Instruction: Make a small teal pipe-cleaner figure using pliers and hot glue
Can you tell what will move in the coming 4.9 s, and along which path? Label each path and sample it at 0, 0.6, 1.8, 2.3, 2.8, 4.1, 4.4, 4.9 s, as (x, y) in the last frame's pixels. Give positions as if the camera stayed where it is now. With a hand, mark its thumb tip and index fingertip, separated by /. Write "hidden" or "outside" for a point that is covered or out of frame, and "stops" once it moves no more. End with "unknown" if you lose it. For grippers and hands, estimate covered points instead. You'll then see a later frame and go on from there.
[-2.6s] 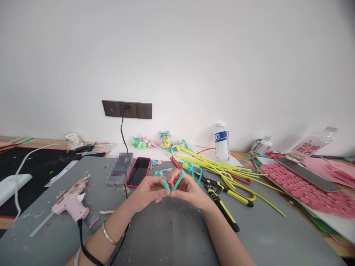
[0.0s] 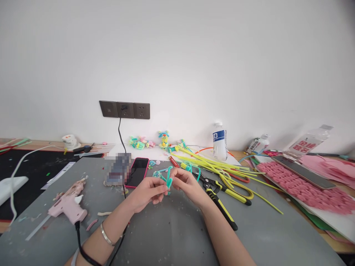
short folded teal pipe cleaner: (169, 178) (168, 179) (168, 180) (170, 182) (169, 180) (161, 175) (160, 173) (169, 188)
left hand: (170, 185)/(166, 194) (170, 187)/(173, 196) (171, 186)/(170, 198) (173, 188)/(173, 200) (171, 186)/(172, 193) (162, 176)/(162, 183) (163, 175)/(161, 183) (171, 190)/(166, 199)
right hand: (170, 177)/(172, 183) (170, 180)/(173, 185) (166, 181)/(170, 183) (168, 178)/(172, 184) (168, 178)/(170, 183) (166, 181)/(161, 185) (166, 181)/(162, 183) (170, 179)/(172, 182)

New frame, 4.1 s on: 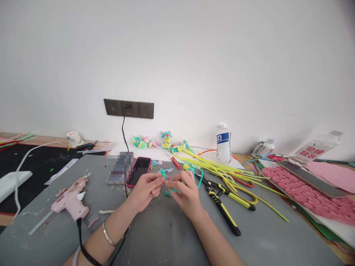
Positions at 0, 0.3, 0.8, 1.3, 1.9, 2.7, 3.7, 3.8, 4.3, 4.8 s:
short folded teal pipe cleaner: (164, 175) (163, 174) (172, 189) (168, 177) (167, 179) (171, 194) (170, 180) stops
left hand: (166, 177)/(165, 183) (166, 176)/(164, 184) (174, 192)/(168, 200) (168, 180)/(166, 184) (166, 181)/(165, 185) (175, 198)/(169, 204) (169, 185)/(170, 195) (169, 185)/(170, 195) (167, 183)/(164, 195) (166, 178)/(169, 178)
right hand: (169, 182)/(164, 186) (169, 182)/(166, 183) (174, 180)/(175, 183) (169, 179)/(173, 182) (171, 176)/(171, 178) (171, 188)/(171, 190) (172, 178)/(173, 175) (171, 179)/(171, 178) (172, 179)/(174, 182) (172, 178)/(173, 182)

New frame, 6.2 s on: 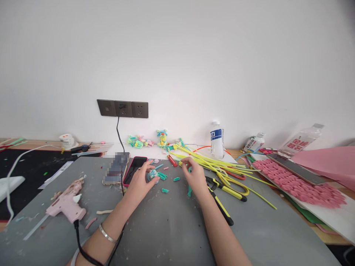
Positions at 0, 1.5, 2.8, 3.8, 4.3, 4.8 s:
long teal pipe cleaner: (190, 185) (164, 168) (177, 176) (181, 173) (179, 174) (178, 174)
short folded teal pipe cleaner: (176, 180) (163, 177) hidden (166, 176) (164, 179) (164, 179)
left hand: (157, 177)/(154, 162) (153, 169)/(156, 164) (169, 188)/(168, 183) (163, 176)/(156, 179) (165, 180)/(158, 184) (166, 180)/(157, 185)
right hand: (184, 165)/(181, 165) (165, 173)/(165, 174) (164, 185)/(170, 188) (167, 171)/(169, 176) (164, 175)/(166, 180) (164, 174)/(166, 179)

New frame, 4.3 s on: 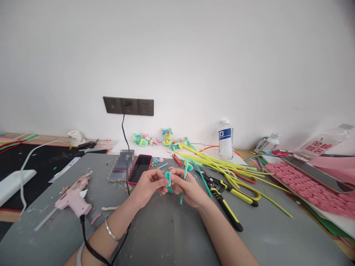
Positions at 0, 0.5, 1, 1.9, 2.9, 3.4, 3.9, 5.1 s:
short folded teal pipe cleaner: (167, 177) (167, 177) (167, 177) (164, 175) (170, 184) (170, 177) stops
long teal pipe cleaner: (185, 174) (185, 175) (185, 175) (192, 173) (187, 177) (189, 173) stops
short folded teal pipe cleaner: (170, 179) (170, 179) (170, 179) (179, 175) (174, 188) (176, 182) (174, 178) (174, 180)
left hand: (171, 180)/(163, 184) (171, 180)/(162, 184) (172, 181)/(164, 185) (171, 177)/(166, 182) (176, 187)/(163, 186) (174, 183)/(172, 190) stops
right hand: (170, 175)/(171, 179) (170, 174)/(172, 179) (170, 174)/(172, 180) (177, 169)/(181, 175) (171, 179)/(171, 183) (174, 175)/(172, 174) stops

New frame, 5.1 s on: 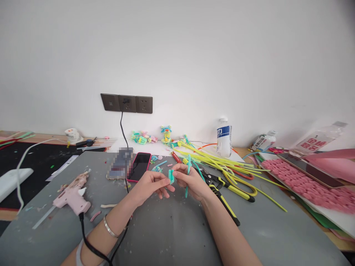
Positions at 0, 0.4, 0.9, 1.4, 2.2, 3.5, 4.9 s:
short folded teal pipe cleaner: (170, 176) (170, 176) (167, 171) (170, 172) (174, 185) (177, 194) (170, 186)
long teal pipe cleaner: (189, 170) (188, 170) (186, 165) (181, 171) (190, 171) stops
left hand: (172, 179)/(170, 187) (173, 179)/(170, 187) (170, 175)/(168, 183) (173, 178)/(171, 183) (177, 189)/(175, 194) (180, 201)/(172, 211) (174, 192)/(172, 204)
right hand: (172, 172)/(173, 172) (172, 172)/(173, 173) (173, 168)/(176, 166) (169, 172)/(169, 177) (183, 163)/(181, 186) (171, 174)/(182, 185) (173, 180)/(173, 182)

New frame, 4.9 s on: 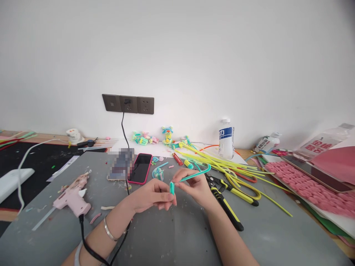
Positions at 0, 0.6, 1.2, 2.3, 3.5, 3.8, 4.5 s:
short folded teal pipe cleaner: (172, 189) (169, 183) (174, 183) (167, 184) (172, 202) (169, 199) hidden
long teal pipe cleaner: (192, 176) (193, 194) (194, 177) (184, 184) (181, 180) (177, 178) (178, 186)
left hand: (176, 196)/(174, 207) (175, 189)/(173, 198) (173, 179)/(175, 178) (165, 170)/(159, 180) (177, 196)/(170, 197) (177, 191)/(167, 193) (167, 172)/(162, 180)
right hand: (175, 183)/(175, 185) (173, 180)/(174, 185) (175, 178)/(174, 179) (168, 179)/(170, 185) (175, 194)/(175, 192) (172, 187)/(173, 189) (169, 180)/(165, 182)

